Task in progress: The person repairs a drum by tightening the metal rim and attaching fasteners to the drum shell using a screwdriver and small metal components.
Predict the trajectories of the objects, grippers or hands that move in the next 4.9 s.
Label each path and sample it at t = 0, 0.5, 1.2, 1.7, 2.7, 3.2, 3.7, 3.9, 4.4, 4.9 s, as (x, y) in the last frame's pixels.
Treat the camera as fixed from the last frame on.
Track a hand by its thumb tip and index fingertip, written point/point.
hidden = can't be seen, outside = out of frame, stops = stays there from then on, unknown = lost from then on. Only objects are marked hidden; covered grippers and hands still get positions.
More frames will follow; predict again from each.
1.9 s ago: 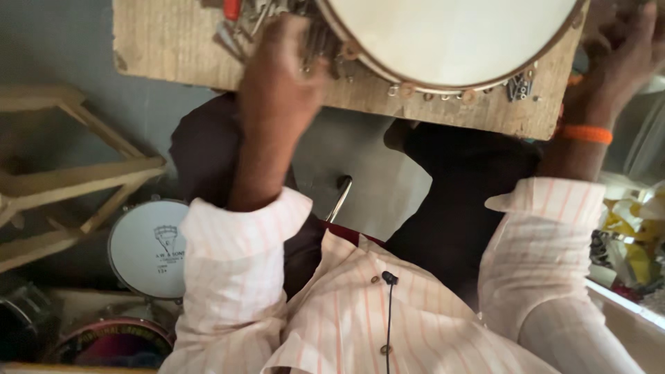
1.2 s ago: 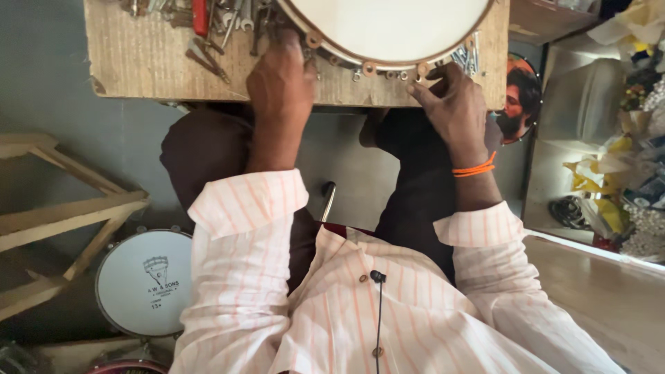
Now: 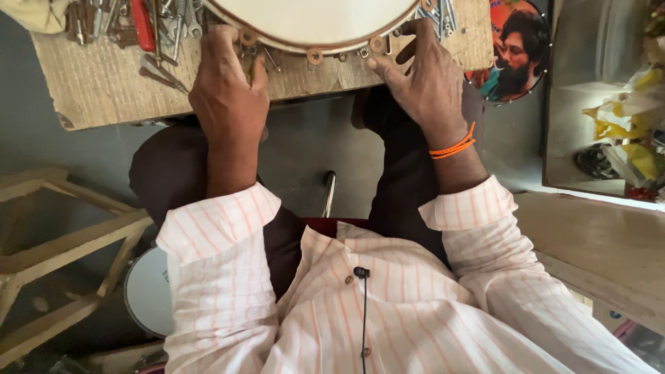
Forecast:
white drum with metal rim: (314, 21) (313, 19) (317, 21) (316, 22) (330, 18) (322, 18) stops
left hand: (260, 56)/(234, 35) (256, 51)/(235, 33) (258, 48)/(236, 41) (216, 46)/(204, 34) (260, 44)/(194, 7) (257, 45)/(198, 3) (260, 45)/(203, 1) (259, 46)/(202, 0) (258, 51)/outside (261, 43)/outside
right hand: (367, 62)/(407, 29) (369, 52)/(411, 19) (371, 44)/(409, 22) (387, 33)/(403, 31) (368, 66)/(410, 27) (365, 65)/(407, 22) (368, 64)/(407, 24) (369, 65)/(407, 26) (371, 63)/(404, 30) (395, 36)/(405, 29)

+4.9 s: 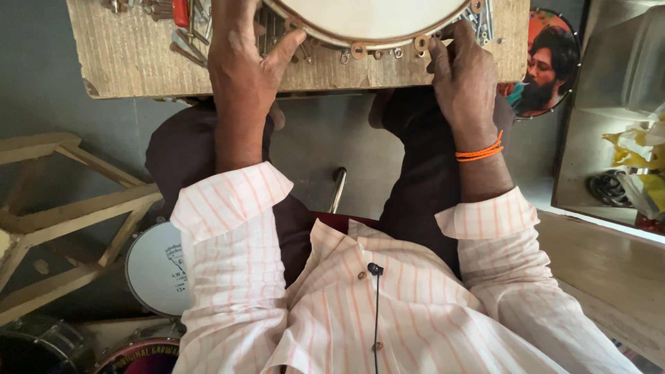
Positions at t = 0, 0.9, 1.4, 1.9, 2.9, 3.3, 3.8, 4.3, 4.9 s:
white drum with metal rim: (364, 20) (361, 22) (358, 15) outside outside outside outside outside outside
silver hook bolt: hidden hidden hidden hidden hidden (460, 10) (420, 103) (415, 75) (445, 40)
left hand: (301, 35)/outside (283, 31)/outside (267, 14)/outside (258, 22)/(268, 52) (249, 5)/(249, 42) (243, 21)/(241, 45) (399, 103)/(392, 93) (396, 89)/(394, 94) (385, 49)/(382, 38)
right hand: (434, 39)/(444, 33) (419, 46)/(426, 40) (414, 56)/(420, 54) (475, 39)/(467, 31) (418, 51)/(429, 41) (449, 25)/(456, 23) (442, 96)/(440, 100) (430, 84)/(430, 75) (449, 42)/(453, 54)

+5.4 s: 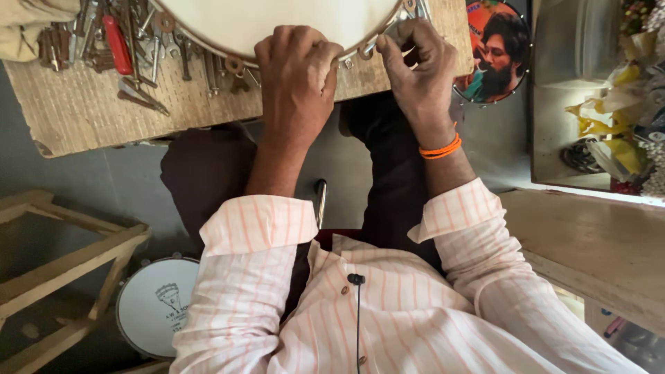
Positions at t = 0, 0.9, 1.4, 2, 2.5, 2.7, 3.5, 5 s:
white drum with metal rim: (272, 23) (278, 38) (283, 44) (283, 45) (279, 41) (275, 41) hidden (265, 35)
silver hook bolt: (378, 36) (352, 56) (356, 55) (362, 52) (365, 48) (366, 46) (376, 50) hidden
left hand: (338, 57)/(336, 49) (335, 57)/(332, 50) (329, 57)/(327, 53) (326, 54)/(326, 50) (348, 52)/(359, 44) (345, 51)/(357, 42) unknown
right hand: (382, 37)/(395, 45) (339, 72)/(352, 71) (350, 59)/(361, 63) (346, 61)/(361, 48) (352, 64)/(357, 62) (353, 66)/(357, 60) (356, 61)/(368, 62) (405, 31)/(411, 23)

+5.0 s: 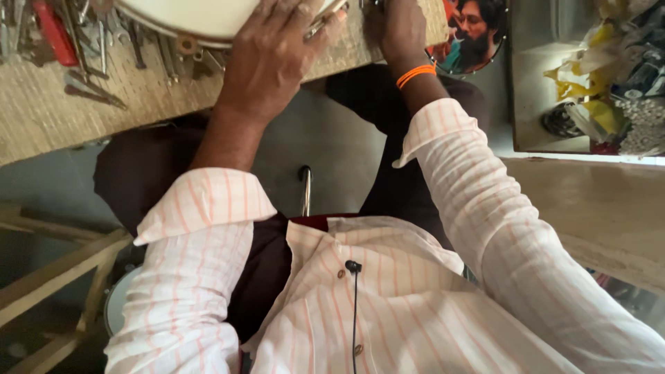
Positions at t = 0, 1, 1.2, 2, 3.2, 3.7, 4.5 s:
white drum with metal rim: (223, 16) (216, 16) (218, 14) (213, 16) outside outside outside
left hand: (316, 37)/(332, 20) (305, 36)/(328, 14) (307, 29)/(329, 9) (301, 32)/(343, 8) (317, 32)/(345, 12) (315, 36)/(343, 12) outside
right hand: (377, 9)/outside (318, 49)/(316, 41) (320, 46)/(315, 37) (322, 48)/(314, 39) (319, 51)/(310, 49) (310, 51)/(320, 49) outside

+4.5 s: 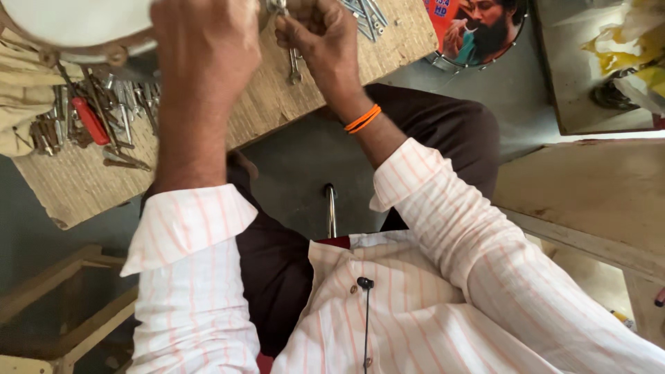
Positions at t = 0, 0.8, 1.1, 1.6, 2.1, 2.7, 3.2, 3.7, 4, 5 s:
white drum with metal rim: (120, 21) (171, 55) (175, 57) (175, 57) (167, 34) (160, 21) (158, 24) (161, 25) (162, 28) (158, 21)
left hand: outside (292, 60)/(308, 30) (290, 60)/(307, 32) (297, 59)/(308, 32) (296, 60)/(306, 33) (295, 61)/(305, 32) (293, 62)/(305, 34) (294, 61)/(305, 33) (293, 62)/(305, 34) (290, 70)/(301, 34)
right hand: (282, 24)/(288, 19) (296, 63)/(301, 54) (299, 65)/(302, 56) (298, 63)/(304, 56) (294, 60)/(306, 53) (293, 60)/(306, 52) (295, 61)/(307, 52) (306, 64)/(321, 15) (309, 50)/outside (311, 68)/outside

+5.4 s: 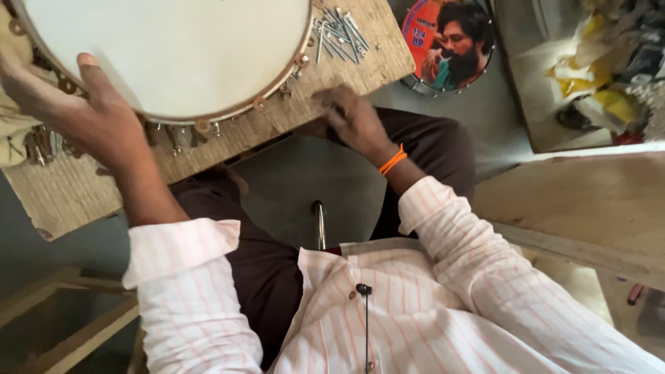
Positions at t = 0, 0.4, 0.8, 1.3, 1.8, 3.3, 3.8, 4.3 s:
white drum with metal rim: (166, 47) (184, 60) (187, 61) (201, 59) (199, 40) (198, 35) (183, 41) (170, 50)
left hand: (87, 68)/(17, 52) (98, 85)/(100, 86) (112, 94)/(108, 103) (131, 134)/(146, 152) (69, 73)/(75, 68) (175, 114)/(144, 112) (265, 117)/(251, 102) (274, 123)/(265, 104)
right hand: (325, 109)/(319, 88) (310, 100)/(313, 54) (311, 81)/(315, 39) outside (316, 93)/(325, 57) (321, 43)/(325, 23) (353, 57)/(352, 45) (347, 53)/(348, 56)

